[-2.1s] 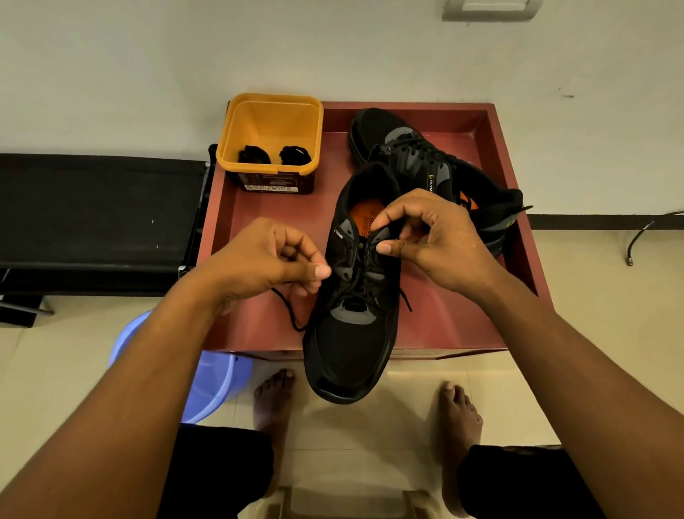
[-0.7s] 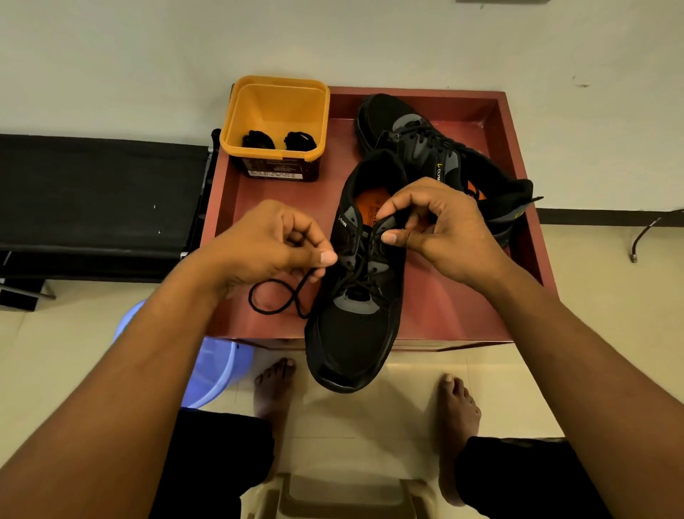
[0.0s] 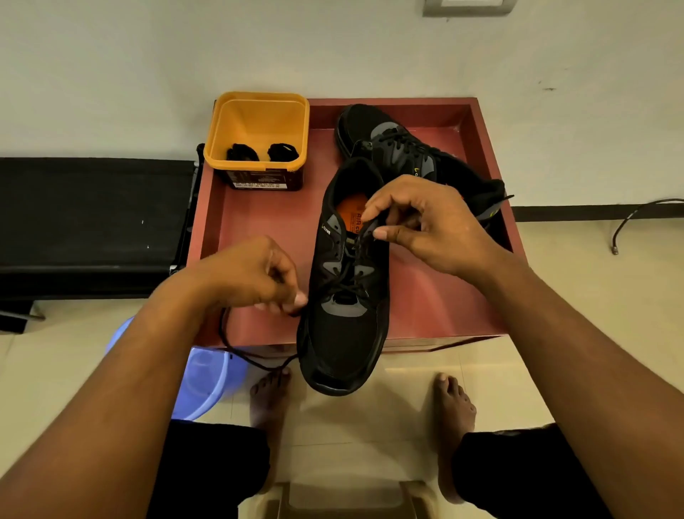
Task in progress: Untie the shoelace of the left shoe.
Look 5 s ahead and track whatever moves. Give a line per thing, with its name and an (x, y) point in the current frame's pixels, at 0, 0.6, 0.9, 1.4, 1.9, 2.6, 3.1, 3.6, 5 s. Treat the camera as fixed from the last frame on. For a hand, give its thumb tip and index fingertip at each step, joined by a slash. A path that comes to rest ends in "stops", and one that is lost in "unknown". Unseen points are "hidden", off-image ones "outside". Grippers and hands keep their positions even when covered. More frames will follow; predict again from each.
black sneaker with orange insole: (347, 274) (367, 271) stops
black shoelace: (299, 310) (359, 285) (369, 282) (367, 281) (373, 276) stops
left hand: (301, 303)/(294, 304) (355, 250)/(350, 226) stops
right hand: (380, 234)/(371, 217) (373, 250)/(383, 262) (384, 258)/(395, 274) (383, 254)/(384, 257) (403, 241)/(402, 239) (406, 237)/(404, 232) (390, 250)/(387, 244) (400, 242)/(397, 234) (395, 251)/(390, 245)

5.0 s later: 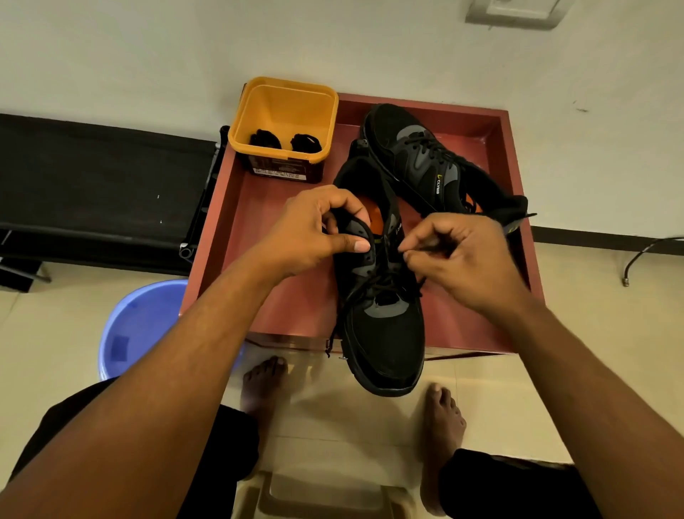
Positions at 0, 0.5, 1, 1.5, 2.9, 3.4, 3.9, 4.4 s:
black sneaker with orange insole: (378, 274) (379, 274) (378, 273) (367, 271) (358, 271) stops
black shoelace: (387, 277) (387, 275) (405, 293) (382, 283) (365, 283) (359, 286) (344, 283) (343, 281)
left hand: (366, 250)/(363, 226) (365, 250)/(362, 226) (345, 217)/(346, 201) (357, 265)/(346, 268) (339, 273)/(335, 261) (328, 265)/(324, 254) (327, 261)/(323, 252) (333, 266)/(329, 259)
right hand: (409, 255)/(405, 249) (404, 258)/(402, 240) (431, 273)/(425, 270) (384, 244)/(384, 218) (361, 226)/(372, 227) stops

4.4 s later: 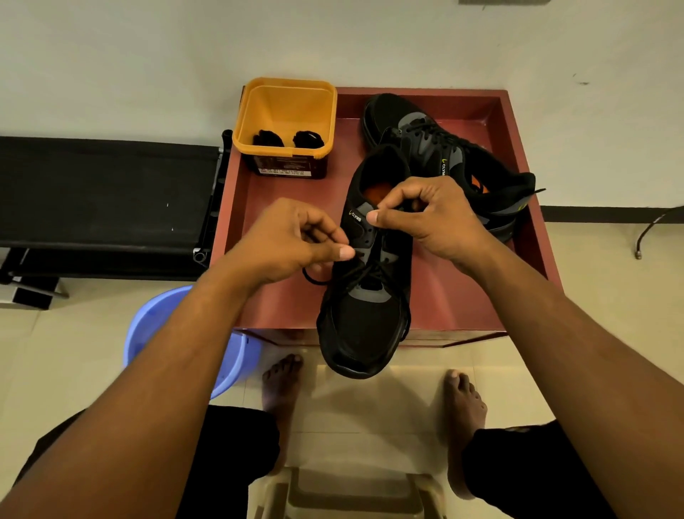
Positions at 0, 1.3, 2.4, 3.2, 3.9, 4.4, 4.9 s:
black sneaker with orange insole: (370, 260) (371, 259) (371, 260) (370, 260) (377, 262) (380, 258) (386, 257)
black shoelace: (357, 270) (352, 273) (355, 271) (332, 268) (366, 279) (372, 280) (379, 276)
left hand: (346, 256)/(341, 249) (342, 238)/(339, 233) (359, 255)/(358, 245) (320, 225)/(320, 220) (370, 245)/(377, 197) (376, 238)/(380, 206) (372, 230)/(382, 212)
right hand: (373, 217)/(383, 218) (370, 216)/(380, 217) (372, 216)/(382, 216) (373, 218)/(383, 219) (388, 253)/(402, 270) (400, 259)/(407, 270) (429, 239)/(427, 247)

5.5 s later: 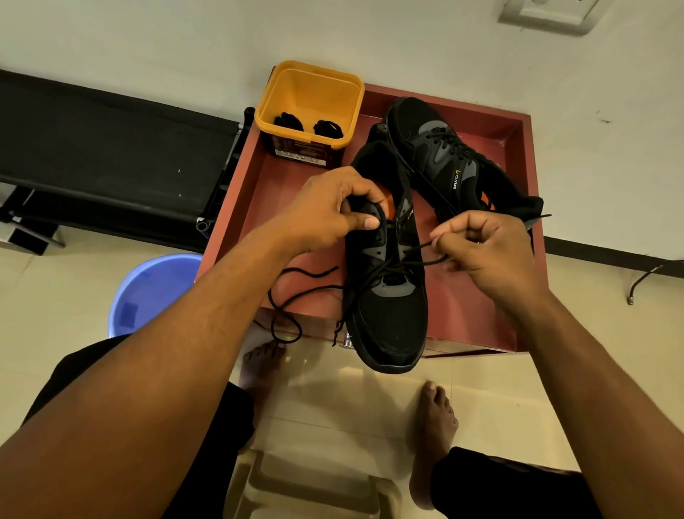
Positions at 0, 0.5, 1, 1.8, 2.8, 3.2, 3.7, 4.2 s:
left hand: (378, 226)/(391, 209) (379, 225)/(391, 207) (377, 225)/(388, 208) (377, 225)/(389, 210) (377, 225)/(388, 207) (376, 226)/(388, 208) (376, 225)/(389, 209) (351, 216)/(357, 210)
right hand: (440, 239)/(434, 234) (415, 251)/(412, 245) (426, 246)/(423, 235) (433, 244)/(426, 236) (440, 240)/(436, 232) (429, 246)/(425, 234) (437, 237)/(434, 231) (420, 231)/(408, 187)

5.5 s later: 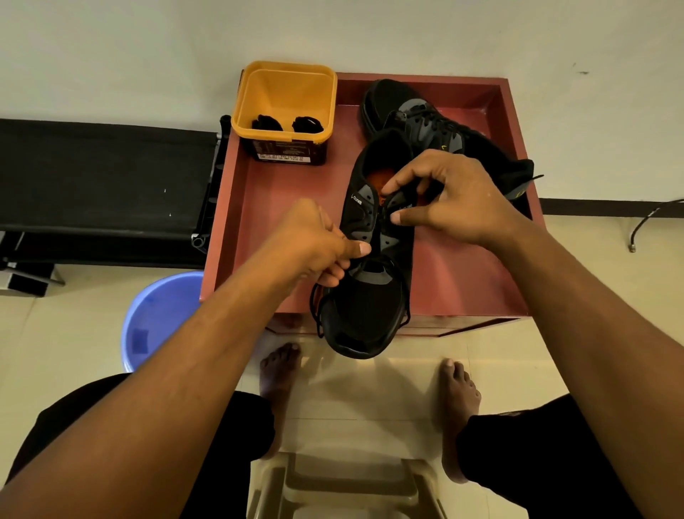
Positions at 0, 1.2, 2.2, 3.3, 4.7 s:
black shoelace: (363, 265) (354, 267) (345, 257) (348, 262) (334, 263)
left hand: (368, 249)/(349, 256) (342, 259)/(342, 252) (328, 228)/(327, 225) (351, 246)/(353, 240) (329, 224)/(331, 219)
right hand: (391, 215)/(388, 192) (369, 205)/(384, 206) stops

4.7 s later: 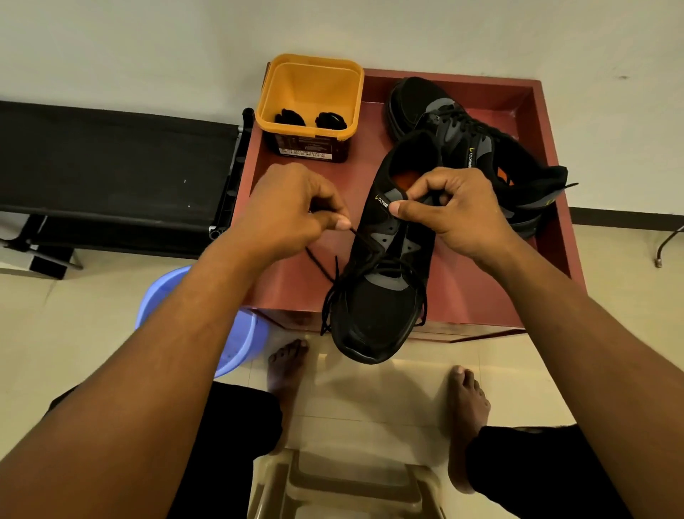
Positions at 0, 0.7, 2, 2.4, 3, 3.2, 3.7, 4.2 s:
black sneaker with orange insole: (389, 246) (390, 249) (394, 249) (404, 241) stops
black shoelace: (353, 263) (356, 265) (342, 258) (353, 292) (381, 285) (384, 282) (391, 276) (397, 271)
left hand: (351, 224)/(352, 219) (350, 222)/(351, 213) (337, 218)/(338, 216) (347, 294)/(339, 296) (410, 231)/(420, 190) stops
right hand: (393, 208)/(407, 208) (393, 209)/(407, 210) (394, 210)/(406, 209) (438, 177)/(436, 177) (425, 252)/(436, 268) (432, 246)/(439, 262) (453, 239)/(452, 244) (443, 245)/(441, 237)

